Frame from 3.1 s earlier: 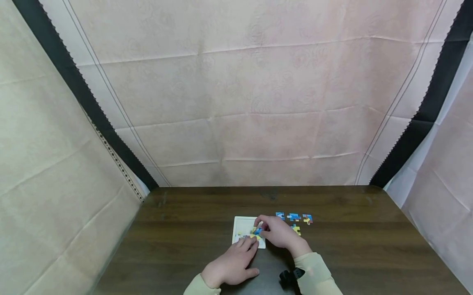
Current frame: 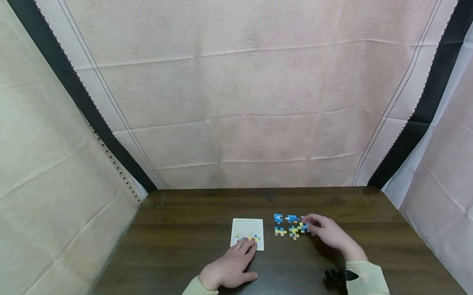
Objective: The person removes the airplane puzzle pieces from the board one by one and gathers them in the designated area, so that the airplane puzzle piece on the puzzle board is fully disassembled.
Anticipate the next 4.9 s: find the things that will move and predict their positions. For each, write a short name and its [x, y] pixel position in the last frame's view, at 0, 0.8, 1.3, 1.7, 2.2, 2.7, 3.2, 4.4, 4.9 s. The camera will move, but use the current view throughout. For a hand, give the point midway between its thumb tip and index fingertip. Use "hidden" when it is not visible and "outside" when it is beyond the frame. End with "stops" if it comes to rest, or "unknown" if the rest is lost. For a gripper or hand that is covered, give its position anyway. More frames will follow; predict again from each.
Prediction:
right hand: [302, 224] [309, 230] [308, 231] [308, 234] [308, 234] [308, 234] [299, 230] [257, 240] [256, 239]

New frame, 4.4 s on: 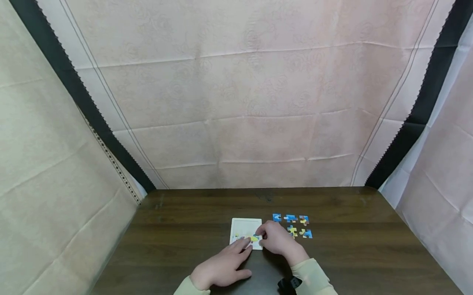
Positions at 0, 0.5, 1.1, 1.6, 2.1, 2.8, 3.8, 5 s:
white corner puzzle piece with red patch: [236, 239] [236, 239] [238, 239] [238, 239] [238, 239] [238, 238] [238, 235] [265, 231]
right hand: [256, 240] [255, 239] [238, 234] [238, 234] [238, 235] [236, 233] [237, 231] [262, 227]

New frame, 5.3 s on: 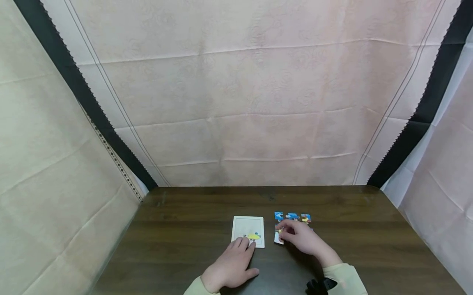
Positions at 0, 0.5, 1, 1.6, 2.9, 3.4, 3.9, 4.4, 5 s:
right hand: [276, 232] [280, 238] [281, 243] [288, 237] [280, 246] [280, 245] [276, 238] [251, 230] [250, 232]

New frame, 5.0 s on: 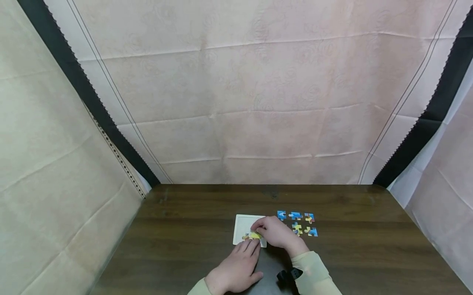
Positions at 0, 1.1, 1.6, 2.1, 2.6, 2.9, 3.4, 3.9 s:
white and yellow edge puzzle piece: [250, 237] [249, 238] [249, 238] [247, 238] [248, 235] [251, 229] [259, 228] [280, 234]
right hand: [252, 231] [249, 234] [248, 233] [246, 235] [247, 232] [250, 226] [258, 226] [278, 230]

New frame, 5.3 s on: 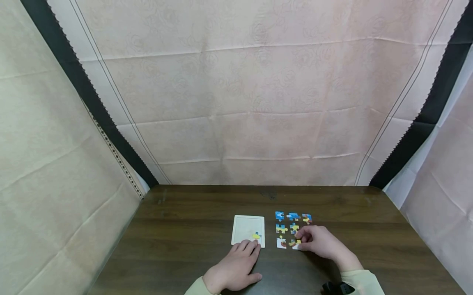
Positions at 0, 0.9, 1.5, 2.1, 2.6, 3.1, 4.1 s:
right hand: [296, 244] [297, 246] [297, 246] [297, 244] [274, 236] [256, 233] [257, 233]

